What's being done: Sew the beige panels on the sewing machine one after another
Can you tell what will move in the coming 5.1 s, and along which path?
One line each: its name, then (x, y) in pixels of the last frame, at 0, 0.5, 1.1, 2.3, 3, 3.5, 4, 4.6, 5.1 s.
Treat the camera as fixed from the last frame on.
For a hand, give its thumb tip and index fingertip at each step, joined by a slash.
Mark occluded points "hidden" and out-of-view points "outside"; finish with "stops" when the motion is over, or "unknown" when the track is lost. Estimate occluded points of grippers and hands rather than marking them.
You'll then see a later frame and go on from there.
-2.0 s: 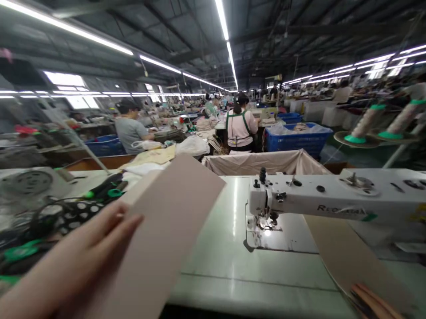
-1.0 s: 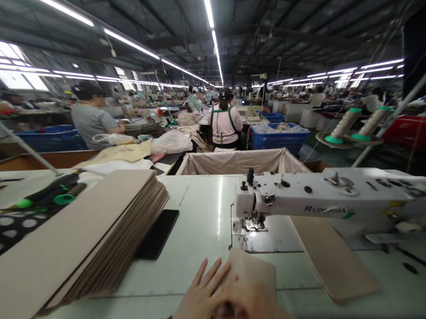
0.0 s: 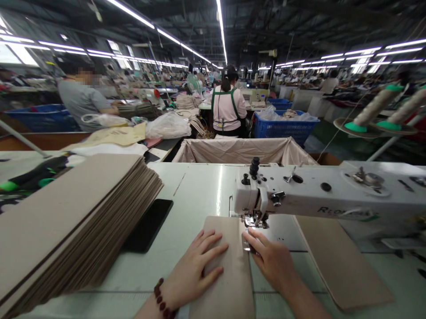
beige panel: (223, 270) (224, 269) (222, 255) (225, 215) (224, 196) (225, 189) stops
left hand: (218, 266)/(229, 246) (219, 265)/(230, 243) (219, 265)/(229, 243) (220, 271)/(232, 252) (230, 252)/(237, 231) (232, 241)/(237, 221) unknown

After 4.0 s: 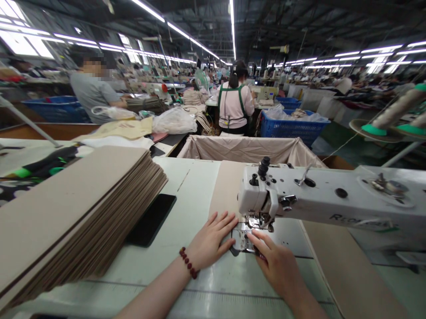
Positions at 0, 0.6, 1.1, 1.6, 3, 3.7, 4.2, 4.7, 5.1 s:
beige panel: (229, 187) (230, 187) (226, 186) (186, 252) (206, 259) (129, 230) (65, 207) (70, 200) (70, 200)
beige panel: (350, 271) (350, 271) (350, 271) (350, 271) (350, 271) hidden hidden (241, 296) (221, 279)
thread snips: hidden hidden hidden (269, 263) outside hidden hidden hidden hidden
right hand: (264, 254)/(249, 235) (264, 255)/(249, 235) (264, 254)/(250, 233) (274, 269)/(260, 250) outside unknown

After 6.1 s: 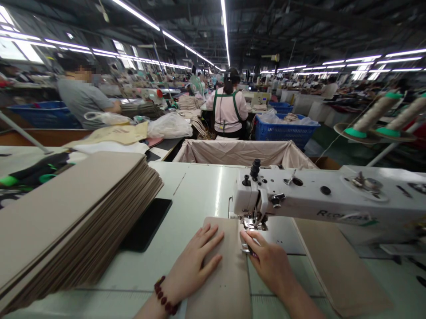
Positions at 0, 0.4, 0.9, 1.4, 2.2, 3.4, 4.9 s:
beige panel: (220, 269) (218, 260) (220, 244) (223, 228) (222, 204) (224, 190) (192, 287)
left hand: (218, 256)/(224, 233) (219, 259)/(227, 240) (219, 262)/(229, 246) (219, 263)/(230, 247) (226, 263)/(234, 239) (230, 242)/(234, 220) outside/(244, 296)
right hand: (257, 252)/(242, 231) (258, 254)/(242, 233) (257, 254)/(243, 235) (259, 255)/(243, 236) (259, 256)/(243, 235) (259, 253)/(244, 236) outside/(292, 314)

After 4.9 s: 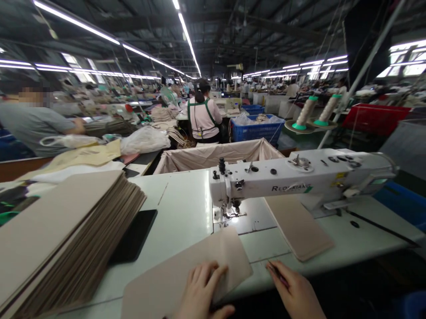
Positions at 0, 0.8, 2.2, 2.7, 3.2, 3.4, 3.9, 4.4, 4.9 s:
beige panel: (186, 279) (183, 283) (188, 264) (29, 249) (39, 236) stops
beige panel: (298, 226) (298, 226) hidden hidden (215, 267) (207, 270) (208, 257) (209, 256) (208, 252)
thread snips: (277, 273) (264, 290) hidden hidden hidden hidden hidden hidden hidden
left hand: (227, 303)/(229, 268) (249, 292)/(250, 285) (144, 285)/(137, 281) (20, 192)/outside (210, 288)/(216, 258) (197, 281)/(203, 254) (203, 253)/(209, 232) stops
right hand: (271, 274)/(267, 271) (265, 296)/(265, 300) unknown

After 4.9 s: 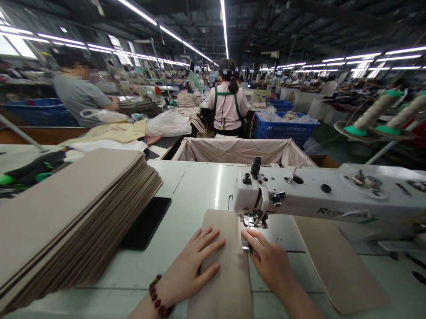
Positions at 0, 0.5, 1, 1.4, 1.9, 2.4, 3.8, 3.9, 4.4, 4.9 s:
beige panel: (220, 261) (219, 247) (221, 233) (222, 218) (223, 204) (224, 190) (188, 255) (186, 269) (199, 287) (201, 282)
thread snips: hidden hidden hidden hidden hidden (256, 255) (278, 280) (292, 299) outside outside
left hand: (215, 263)/(225, 241) (216, 264)/(227, 244) (216, 265)/(228, 246) (217, 267)/(228, 247) (228, 264)/(236, 238) (231, 245)/(236, 222) (185, 271)/(194, 246) (176, 292)/(192, 263) outside/(277, 306) outside
right hand: (258, 251)/(244, 232) (259, 252)/(243, 233) (259, 252)/(243, 234) (260, 253)/(243, 234) (259, 253)/(243, 234) (259, 253)/(244, 234) (280, 282)/(265, 263) (291, 301)/(277, 280) outside outside

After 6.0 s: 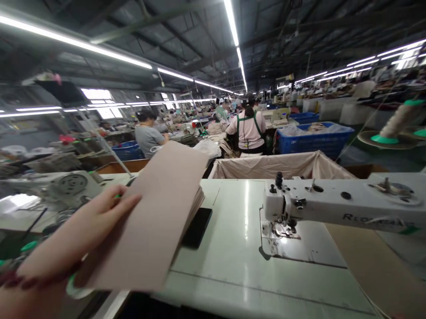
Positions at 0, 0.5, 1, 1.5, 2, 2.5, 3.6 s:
beige panel: (152, 217) (152, 212) (152, 208) stops
beige panel: hidden hidden (283, 302) (255, 277) (260, 270) (261, 268) (258, 247)
left hand: (145, 198)/(138, 206) (144, 196)/(135, 200) (263, 314)/(274, 287) (244, 257)/(260, 247) (253, 252)/(265, 242) (257, 254)/(265, 240) (257, 256)/(265, 243)

